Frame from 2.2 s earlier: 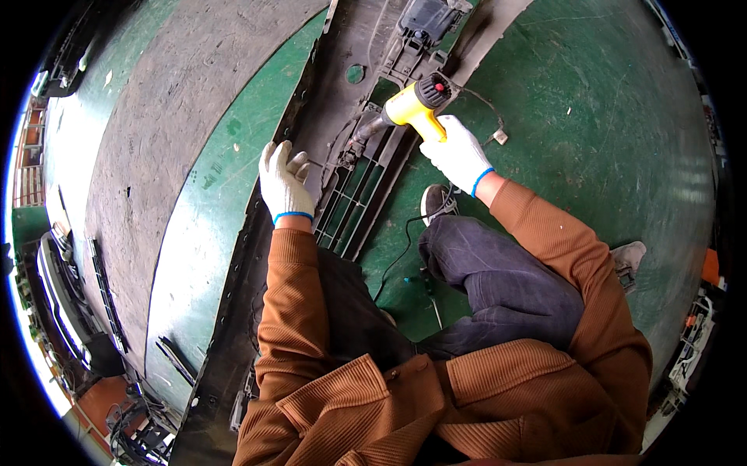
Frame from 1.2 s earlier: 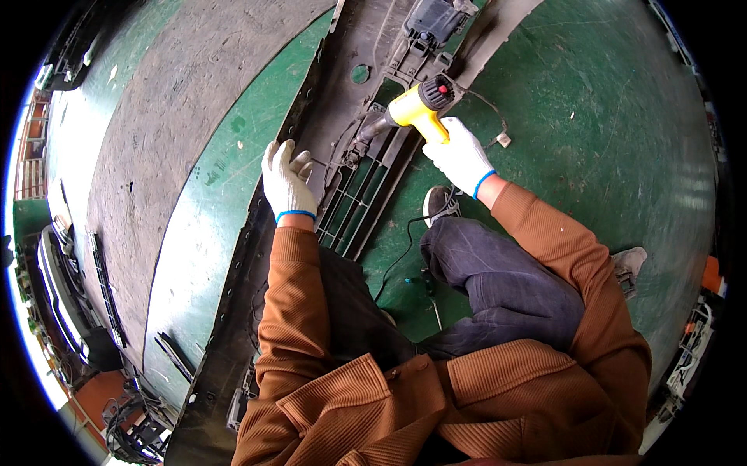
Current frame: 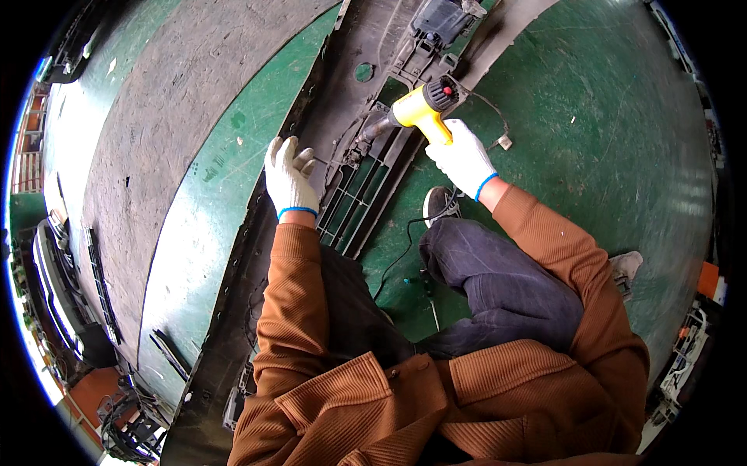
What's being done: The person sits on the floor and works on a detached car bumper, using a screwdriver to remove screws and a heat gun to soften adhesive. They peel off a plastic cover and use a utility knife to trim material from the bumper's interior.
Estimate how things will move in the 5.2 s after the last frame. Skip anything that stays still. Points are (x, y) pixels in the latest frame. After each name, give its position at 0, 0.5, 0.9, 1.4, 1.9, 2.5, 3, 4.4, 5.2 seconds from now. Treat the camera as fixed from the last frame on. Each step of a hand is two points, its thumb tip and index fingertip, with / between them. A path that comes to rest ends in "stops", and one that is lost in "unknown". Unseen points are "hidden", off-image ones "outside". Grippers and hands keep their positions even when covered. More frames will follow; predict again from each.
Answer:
yellow heat gun: (418, 108) (418, 108) (417, 109) (419, 108) (421, 109) (424, 109) (545, 214) hidden hidden
lit cigarette: (321, 161) (323, 160) (322, 161) (322, 161) (324, 162) (326, 161) (311, 173) (266, 162) (470, 356)
left hand: (287, 142)/(280, 136) (291, 140)/(283, 134) (289, 141)/(282, 135) (289, 141)/(282, 135) (293, 140)/(284, 134) (293, 138)/(286, 132) (284, 145)/(280, 138) (261, 180)/(267, 156) outside/(264, 460)
right hand: (429, 149)/(438, 132) (431, 149)/(440, 130) (429, 150)/(439, 131) (432, 149)/(440, 130) (432, 150)/(441, 133) (434, 151)/(440, 134) (529, 211)/(524, 217) (413, 226)/(414, 235) (415, 165)/(428, 160)

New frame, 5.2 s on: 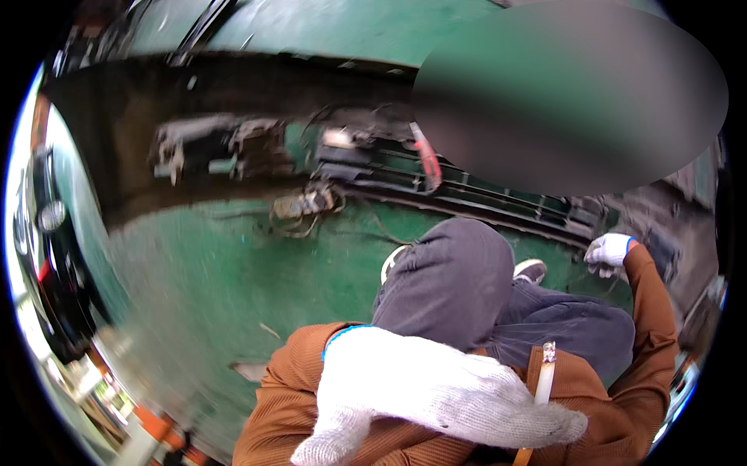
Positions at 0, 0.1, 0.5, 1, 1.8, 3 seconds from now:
red utility knife: (427, 160) (427, 160) (414, 154) (632, 237) (612, 222) (607, 218)
lit cigarette: (543, 390) (538, 381) (566, 417) stops
left hand: outside/(562, 406) (297, 449)/(474, 389) (229, 220)/(266, 177) (552, 113)/(547, 113) (565, 223)/(545, 220) (570, 226)/(549, 224)
right hand: (587, 260)/(591, 268) (571, 221)/(575, 226) (419, 162)/(430, 146) (591, 229)/(589, 225) (558, 228)/(549, 228) (557, 226)/(552, 231)

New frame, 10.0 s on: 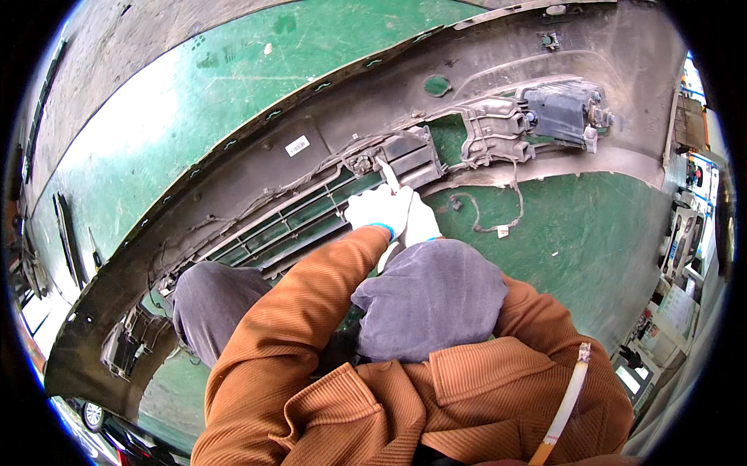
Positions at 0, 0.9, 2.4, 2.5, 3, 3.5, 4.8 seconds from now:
red utility knife: (393, 183) (392, 181) (392, 179) (390, 180) (393, 180) (385, 181) (392, 164)
left hand: (410, 190)/(387, 199) (409, 190)/(386, 198) (409, 190)/(384, 197) (406, 190)/(384, 197) (412, 191)/(388, 199) (403, 189)/(380, 197) (406, 168)/(388, 182)
right hand: (389, 204)/(398, 199) (387, 195)/(394, 193) (384, 199)/(395, 194) (384, 201)/(395, 194) (397, 198)/(401, 194) (390, 198)/(393, 191) (397, 180)/(401, 182)

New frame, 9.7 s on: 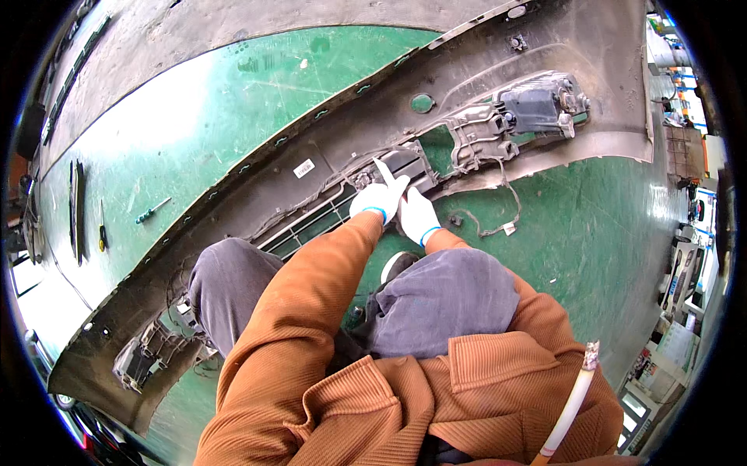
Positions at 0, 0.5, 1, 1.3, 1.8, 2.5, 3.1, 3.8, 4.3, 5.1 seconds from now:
yellow heat gun: hidden hidden hidden hidden hidden hidden hidden hidden (494, 309) (470, 327)
red utility knife: (389, 178) (389, 178) (388, 178) (388, 173) (386, 178) (386, 178) (376, 183) (393, 178) (413, 222) hidden
left hand: (406, 177)/(385, 193) (405, 178)/(385, 195) (405, 175)/(387, 192) (401, 163)/(397, 201) (401, 178)/(384, 189) (400, 180)/(386, 190) (391, 178)/(381, 191) (405, 181)/(388, 196) (424, 228)/(409, 228) (395, 273)/(378, 256)
right hand: (396, 193)/(405, 197) (395, 197)/(406, 196) (401, 190)/(409, 191) (401, 185)/(407, 181) (394, 189)/(400, 194) (391, 195)/(399, 199) (386, 197)/(395, 199) (401, 197)/(401, 198) (410, 245)/(409, 242) (453, 303)/(444, 303)

